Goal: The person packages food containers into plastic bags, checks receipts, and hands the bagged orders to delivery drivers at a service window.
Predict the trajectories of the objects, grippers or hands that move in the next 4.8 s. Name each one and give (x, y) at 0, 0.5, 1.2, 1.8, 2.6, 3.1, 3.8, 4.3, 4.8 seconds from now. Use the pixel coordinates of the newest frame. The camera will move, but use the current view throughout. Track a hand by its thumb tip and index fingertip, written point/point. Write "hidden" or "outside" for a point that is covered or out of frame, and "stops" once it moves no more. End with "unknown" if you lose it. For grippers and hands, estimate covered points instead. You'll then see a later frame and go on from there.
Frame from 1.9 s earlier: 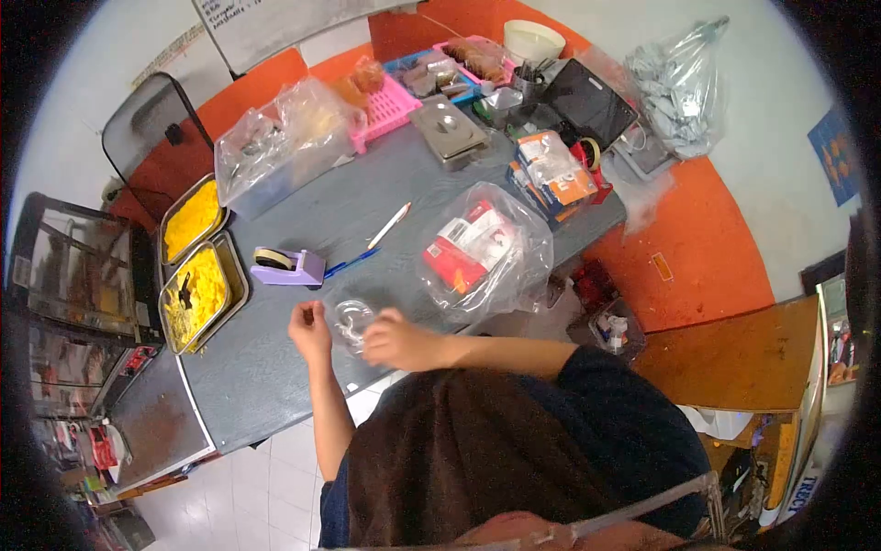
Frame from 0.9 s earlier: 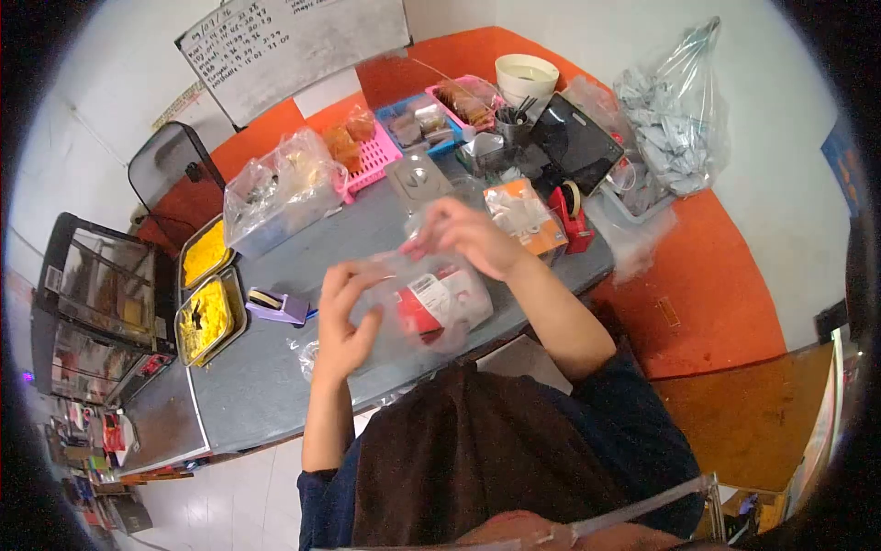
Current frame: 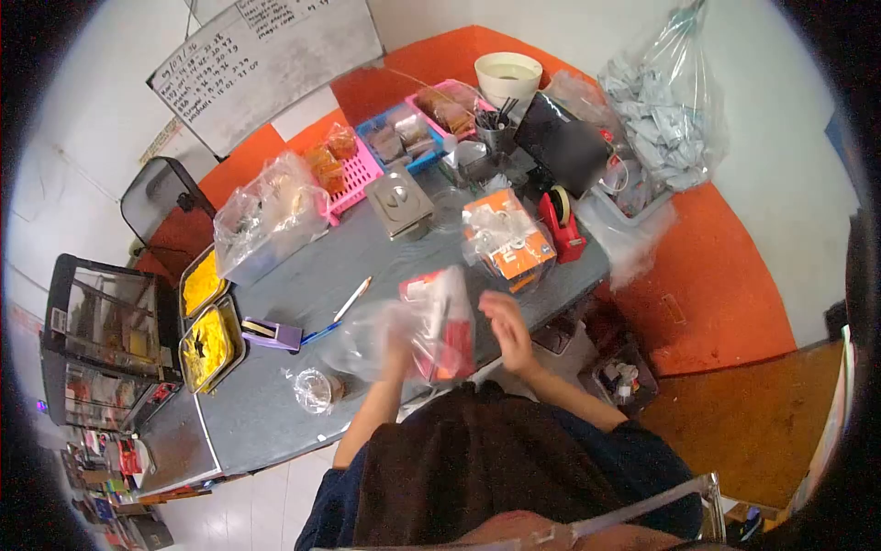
red food box in clear plastic bag: (432, 325) (347, 351) (295, 435) (308, 418) (322, 414) (378, 355) (404, 327) (398, 320) (403, 319)
lidded cup in clear plastic bag: (315, 390) (316, 390) (318, 390) (305, 398) (306, 403) (403, 329) (439, 303) stops
left hand: (409, 314)/(410, 308) (297, 386)/(282, 371) (262, 449)/(255, 445) (285, 428)/(282, 423) (294, 428)/(283, 419) (338, 347)/(346, 341) (379, 321)/(383, 316) (389, 323)/(384, 319) (385, 309)/(395, 311)
right hand: (493, 321)/(485, 304) (372, 353)/(360, 376) (301, 382)/(305, 371) (287, 385)/(285, 380) (309, 414)/(309, 402) (370, 299)/(394, 311) (421, 286)/(419, 266) (403, 322)/(370, 296) (482, 159)/(477, 157)

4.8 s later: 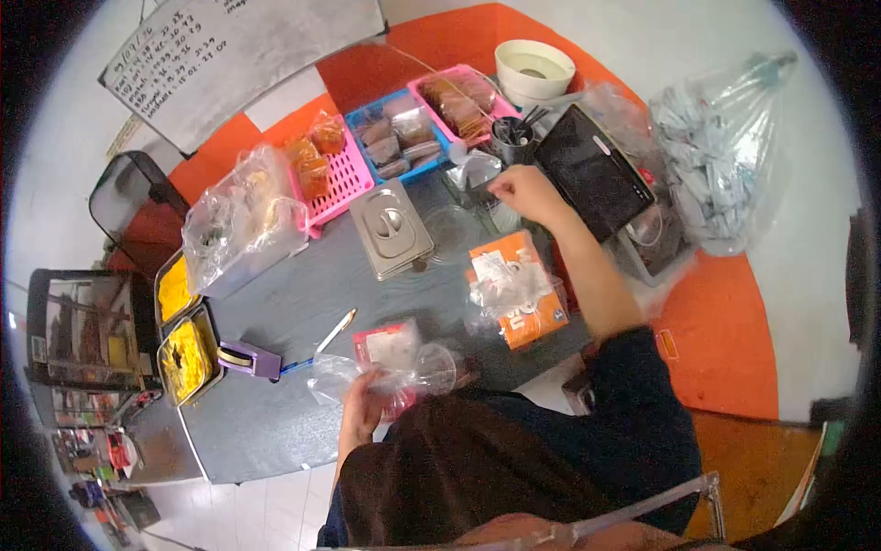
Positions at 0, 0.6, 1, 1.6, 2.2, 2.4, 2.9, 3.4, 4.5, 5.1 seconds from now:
left hand: (371, 371)/(382, 369) (379, 370)/(387, 364) (380, 363)/(389, 362) (380, 363)/(383, 361) (379, 363)/(381, 361) (379, 361)/(379, 358) (383, 374)/(381, 353) (371, 363)/(376, 350) (372, 370)/(381, 368) (398, 362)/(392, 343)
right hand: (500, 195)/(493, 190) (506, 218)/(495, 216) (515, 197)/(513, 185) (420, 371)/(418, 366) (421, 375)/(421, 369) (417, 375)/(416, 371) (401, 369)/(406, 367) (389, 392)/(376, 390) (397, 373)/(395, 370) (583, 538)/(587, 539)

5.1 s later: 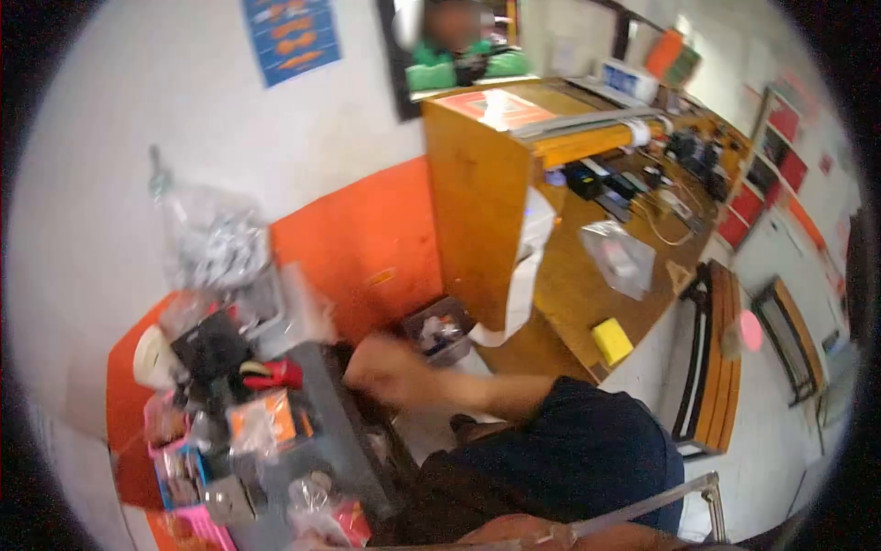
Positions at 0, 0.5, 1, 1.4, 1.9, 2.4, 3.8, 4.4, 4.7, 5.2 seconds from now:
white printed receipt: (641, 132) (641, 132) (643, 138) (534, 160) outside outside (299, 494) (331, 516) stops
left hand: (296, 516)/(286, 518) (305, 354)/(285, 358) (354, 286)/(337, 286) (461, 292)/(445, 284) outside outside (318, 492)/(301, 481) (353, 515)/(359, 509) (353, 515)/(356, 510) (378, 517)/(376, 512)
right hand: (360, 382)/(358, 379) (641, 149)/(641, 149) (651, 143)/(659, 144) (546, 188)/(552, 169) (302, 448)/(296, 444) (281, 367)/(283, 370) (273, 488)/(241, 479) (295, 522)/(269, 523) (277, 518)/(260, 515) (384, 506)/(343, 488)

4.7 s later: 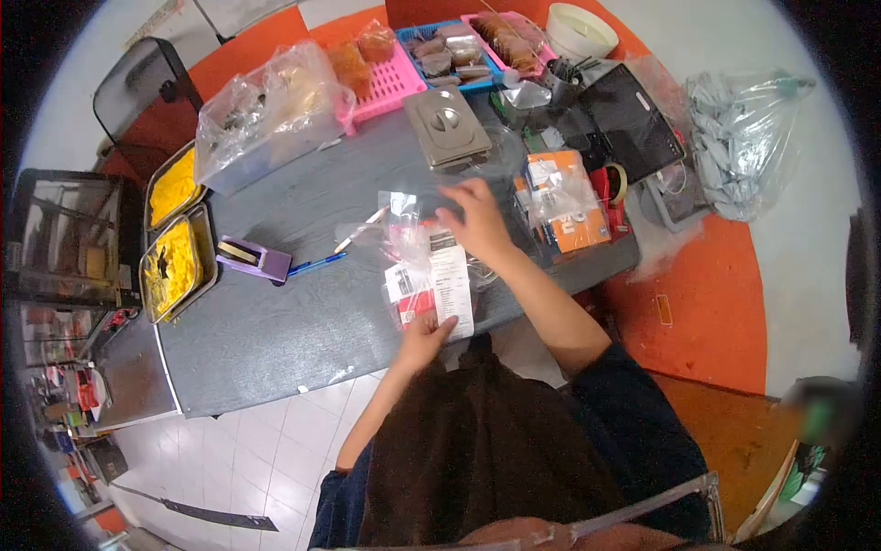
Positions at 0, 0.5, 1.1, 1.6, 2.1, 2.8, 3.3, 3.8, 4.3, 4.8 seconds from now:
red food box in clear plastic bag: (416, 275) (416, 275) (416, 275) (416, 275) (487, 310) (782, 497) (774, 486) (779, 492) stops
lidded cup in clear plastic bag: (478, 267) (478, 267) (478, 267) (482, 261) (573, 341) hidden hidden (777, 507) stops
white printed receipt: (452, 285) (450, 286) (449, 281) (449, 281) (526, 332) hidden (790, 494) (784, 507) hidden hidden
left hand: (454, 317)/(459, 317) (446, 340)/(451, 335) (392, 332)/(393, 327) (393, 295)/(380, 282) (512, 272)/(515, 267) unknown
right hand: (445, 211)/(447, 187) (463, 353)/(488, 303) (455, 329)/(479, 287) (498, 295)/(496, 246) (555, 363)/(587, 299) unknown

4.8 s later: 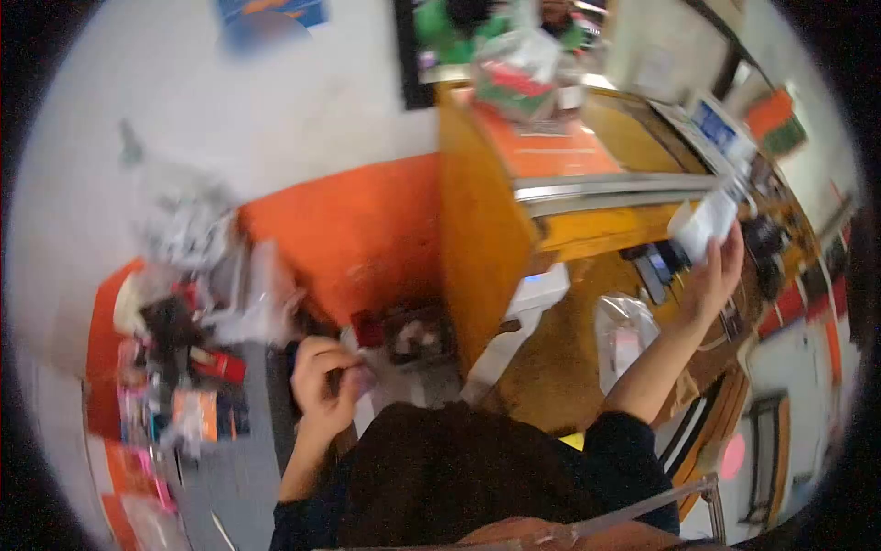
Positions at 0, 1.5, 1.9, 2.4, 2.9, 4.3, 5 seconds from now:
orange food box in clear plastic bag: (207, 416) (207, 416) (207, 416) (207, 416) (207, 416) (207, 416) (226, 436)
white printed receipt: (708, 220) (192, 490) (191, 449) (193, 419) (199, 401) (201, 406) (231, 433)
left hand: (358, 371)/(351, 357) (173, 488)/(178, 476) (164, 454)/(187, 428) (172, 415)/(188, 402) (215, 402)/(223, 396) (234, 426)/(246, 428) (230, 465)/(247, 460)
right hand: (715, 238)/(729, 219) (241, 359)/(243, 357) (223, 365)/(218, 342) (163, 371)/(157, 340) (166, 397)/(150, 381) (229, 403)/(225, 385) (263, 455)/(263, 442)

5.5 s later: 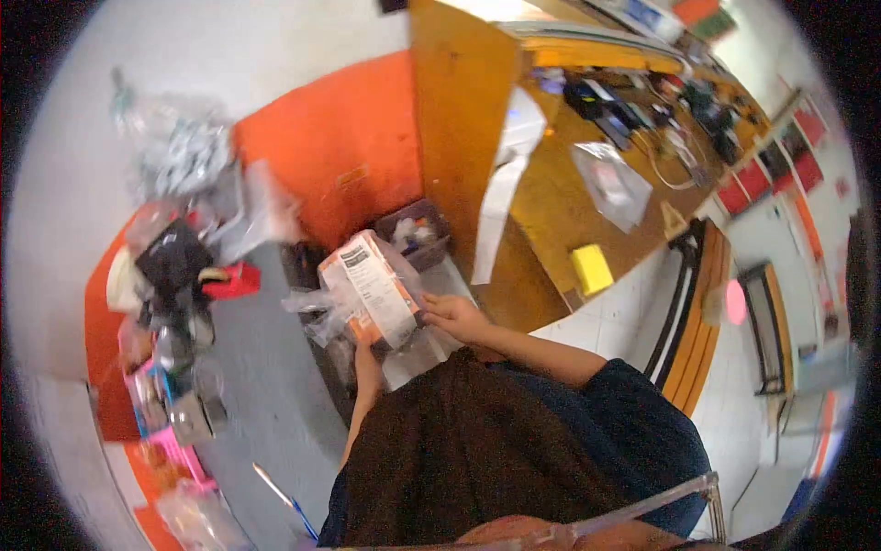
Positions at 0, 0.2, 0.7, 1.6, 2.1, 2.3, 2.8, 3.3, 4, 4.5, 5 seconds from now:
orange food box in clear plastic bag: (369, 289) (456, 258) (576, 185) (583, 171) stops
white printed receipt: (376, 287) (465, 256) (583, 184) (597, 169) stops
long white printer paper strip: (496, 214) (496, 214) (496, 214) (506, 192) (502, 193) (503, 193) (505, 196) (512, 210) (519, 219) (514, 238) (515, 242)
left hand: (360, 329)/(375, 317) (429, 293)/(442, 289) (557, 201)/(549, 208) (517, 170)/(514, 172) (512, 175)/(511, 170) (514, 174)/(512, 169) (515, 174)/(514, 170) (530, 203)/(525, 200) (541, 282)/(533, 277) (540, 314)/(532, 309) (508, 330)/(500, 328)
right hand: (425, 321)/(420, 304) (500, 310)/(497, 296) (602, 214)/(598, 215) (605, 235)/(605, 229) (604, 234)/(604, 229) (604, 234)/(604, 229) (604, 233)/(604, 229) (606, 229)/(606, 227) (545, 193)/(548, 175) (495, 167)/(496, 169) (506, 170)/(513, 167)

